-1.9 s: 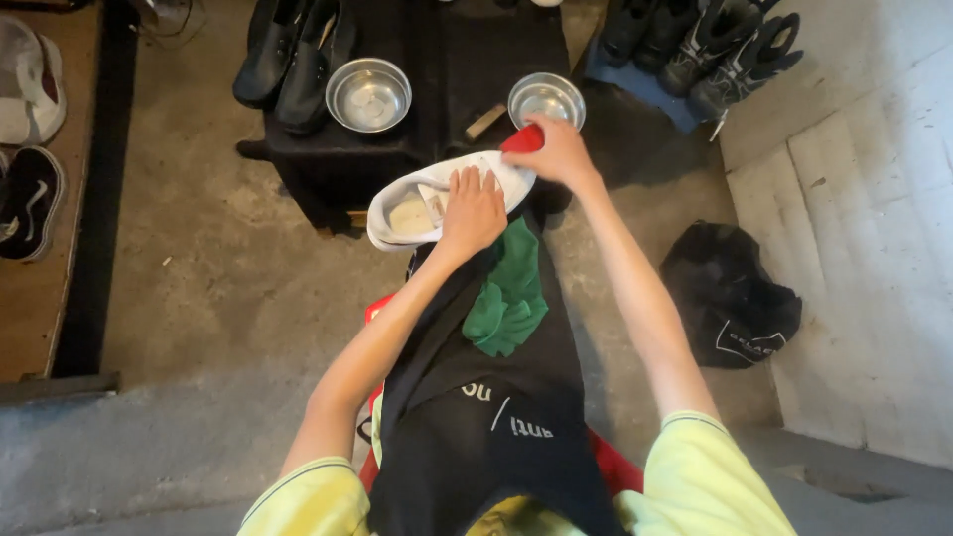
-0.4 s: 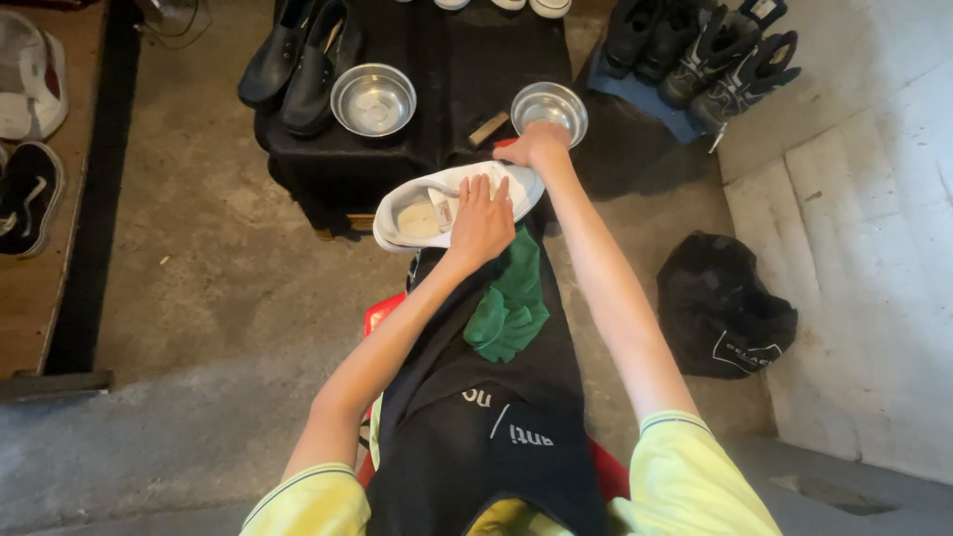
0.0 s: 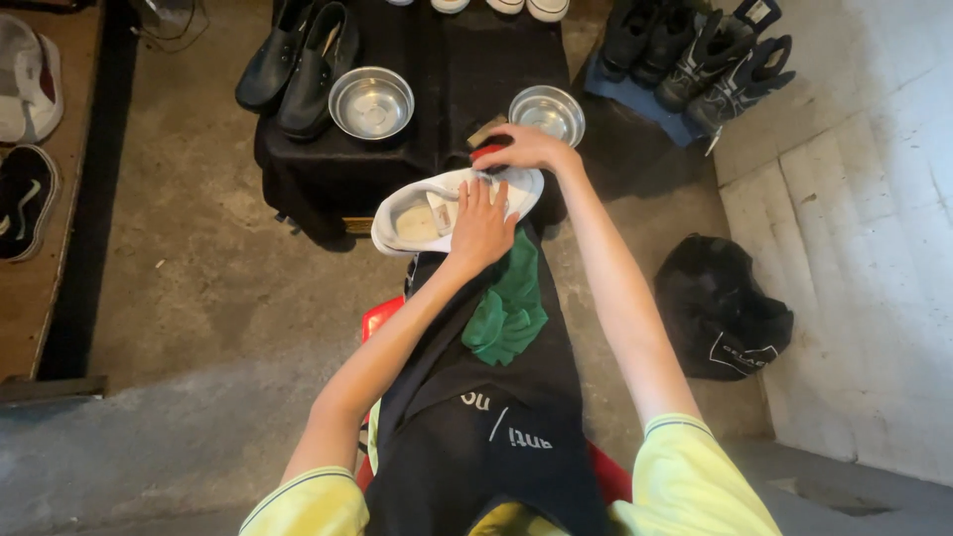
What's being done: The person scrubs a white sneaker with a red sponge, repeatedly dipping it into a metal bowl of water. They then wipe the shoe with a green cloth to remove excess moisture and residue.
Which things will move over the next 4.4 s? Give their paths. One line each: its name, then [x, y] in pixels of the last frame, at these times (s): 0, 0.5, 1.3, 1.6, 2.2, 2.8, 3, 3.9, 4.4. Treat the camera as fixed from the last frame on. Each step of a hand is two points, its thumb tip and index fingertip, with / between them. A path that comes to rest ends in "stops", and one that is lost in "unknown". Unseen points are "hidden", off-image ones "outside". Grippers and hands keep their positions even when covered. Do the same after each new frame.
white sneaker with a dark red stripe: [453, 210] [453, 208] [450, 207] [450, 203] [446, 201] [445, 202] [446, 204] [446, 201] [441, 241]
red rectangular sponge: [488, 152] [501, 147] [515, 150] [522, 172] [514, 195] [529, 171] [504, 216] [524, 168] [500, 94]
left hand: [516, 215]/[503, 183] [517, 224]/[503, 180] [522, 228]/[493, 174] [497, 232]/[494, 157] [497, 233]/[484, 151] [491, 238]/[483, 153] [487, 236]/[480, 150] [488, 236]/[484, 153] [467, 278]/[486, 190]
right hand: [463, 168]/[489, 135] [478, 164]/[506, 136] [489, 170]/[516, 128] [504, 209]/[516, 137] [509, 229]/[507, 146] [508, 215]/[529, 137] [498, 254]/[496, 172] [498, 216]/[528, 140] [480, 136]/[505, 69]

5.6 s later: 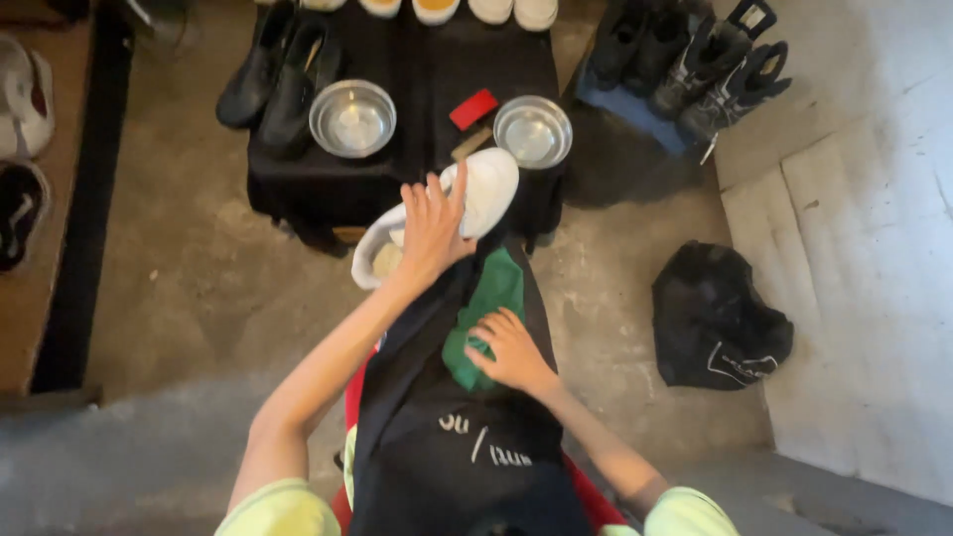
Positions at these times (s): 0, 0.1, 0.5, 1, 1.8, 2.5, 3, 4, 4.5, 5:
white sneaker with a dark red stripe: [438, 217] [436, 216] [444, 212] [441, 212] [447, 237] [464, 213] [466, 223] [471, 214] stops
green cloth: [484, 323] [481, 324] [542, 186] [503, 176] [495, 175] [510, 206] [505, 171] [521, 213] [532, 187] [503, 247]
left hand: [462, 239]/[462, 162] [462, 234]/[460, 156] [478, 234]/[463, 153] [490, 240]/[465, 150] [490, 220]/[457, 125] [485, 203]/[459, 138] [496, 212]/[479, 139] [502, 204]/[486, 138] [511, 201]/[502, 142] [501, 197]/[482, 137]
right hand: [464, 353]/[470, 334] [473, 343]/[475, 328] [566, 178]/[574, 156] [519, 156]/[534, 161] [479, 181]/[483, 167] [505, 204]/[514, 178] [507, 184]/[500, 151] [511, 213]/[521, 194] [524, 169]/[546, 149] [499, 246]/[508, 226]

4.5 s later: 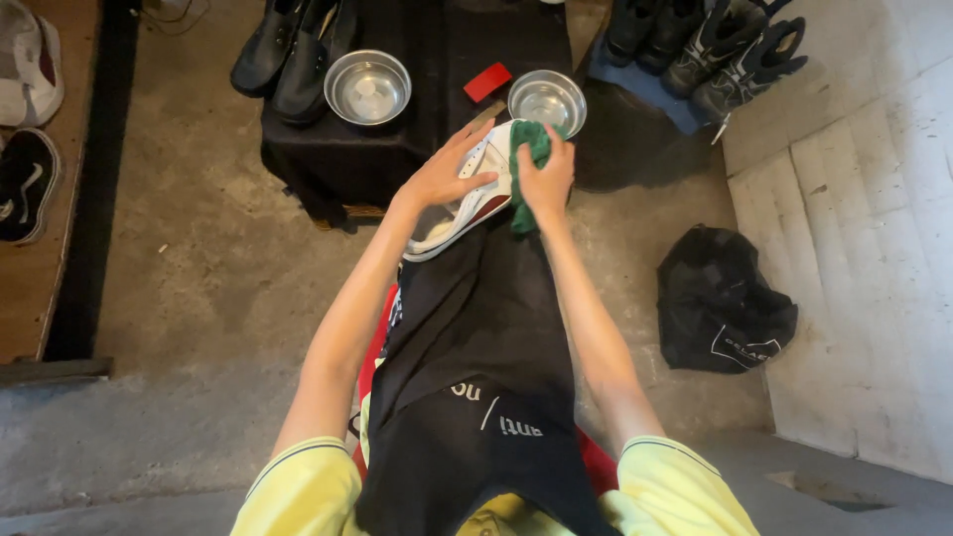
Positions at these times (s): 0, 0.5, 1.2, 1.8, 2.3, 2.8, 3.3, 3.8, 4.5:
white sneaker with a dark red stripe: [472, 192] [469, 189] [471, 191] [468, 195] [476, 162] [459, 173] [466, 194] [456, 198] [462, 209]
green cloth: [529, 158] [505, 215] [510, 212] [527, 152] [555, 196] [472, 262] [467, 136] [443, 218] [469, 135]
left hand: [509, 178]/[499, 119] [498, 175]/[479, 115] [508, 179]/[486, 113] [509, 190]/[488, 114] [465, 134]/[422, 104] [450, 143]/[431, 101] [440, 135]/[437, 107] [433, 121]/[432, 93] [437, 113]/[439, 80]
right hand: [521, 147]/[543, 127] [498, 224]/[506, 204] [504, 211]/[510, 197] [505, 145]/[510, 124] [560, 188]/[585, 186] [467, 279]/[477, 256] [456, 142]/[470, 139] [442, 242]/[445, 216] [465, 147]/[468, 109]

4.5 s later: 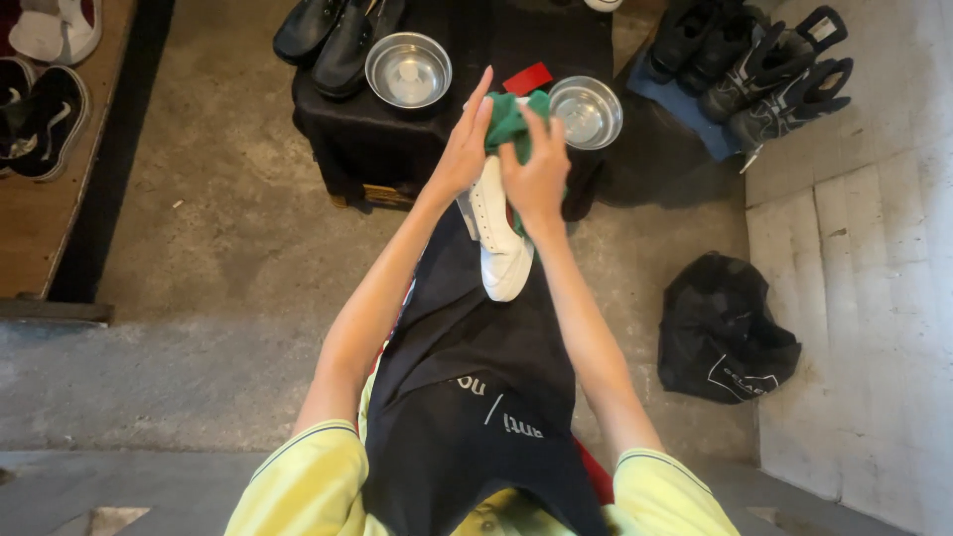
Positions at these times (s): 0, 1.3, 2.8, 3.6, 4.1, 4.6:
white sneaker with a dark red stripe: [496, 201] [496, 185] [487, 152] [484, 148] [497, 151] [494, 152]
green cloth: [514, 128] [515, 275] [538, 192] [564, 215] [533, 201] [579, 207]
left hand: [486, 101]/[491, 69] [507, 121]/[493, 72] [484, 67]/[468, 38] [461, 68]/[445, 44] [528, 109]/[498, 57] [515, 105]/[467, 47]
right hand: [508, 139]/[517, 102] [534, 279]/[511, 267] [569, 159]/[558, 143] [574, 204]/[569, 181] [529, 215]/[526, 198] [588, 186]/[599, 146]

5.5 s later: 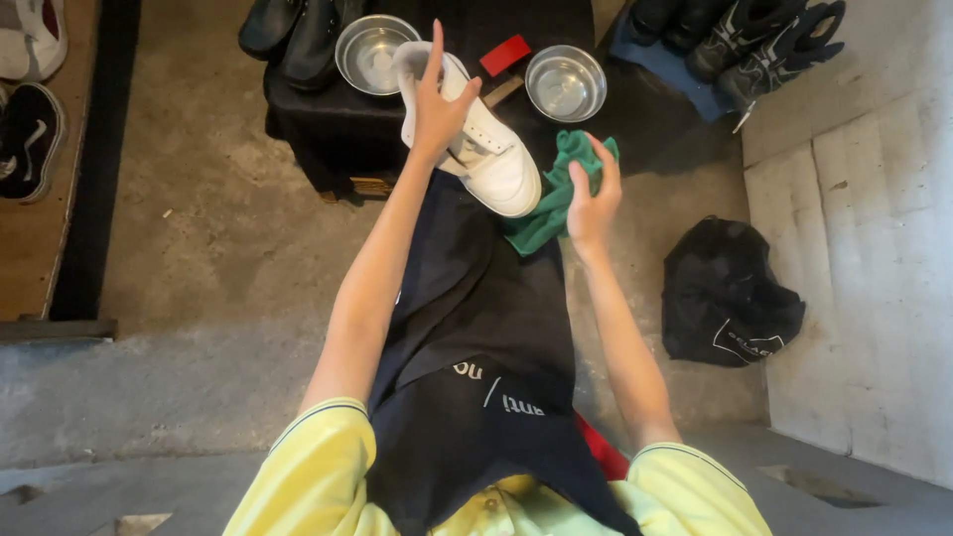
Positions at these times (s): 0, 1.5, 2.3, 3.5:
white sneaker with a dark red stripe: [471, 134] [499, 156] [474, 123] [453, 117]
green cloth: [563, 189] [486, 294] stops
left hand: [479, 80]/[433, 20] [569, 142]/[634, 97] [487, 131]/[454, 21] [462, 83]/outside
right hand: [577, 166]/[585, 140] [480, 173]/[474, 159] [449, 129]/[482, 137] [500, 307]/[494, 271]

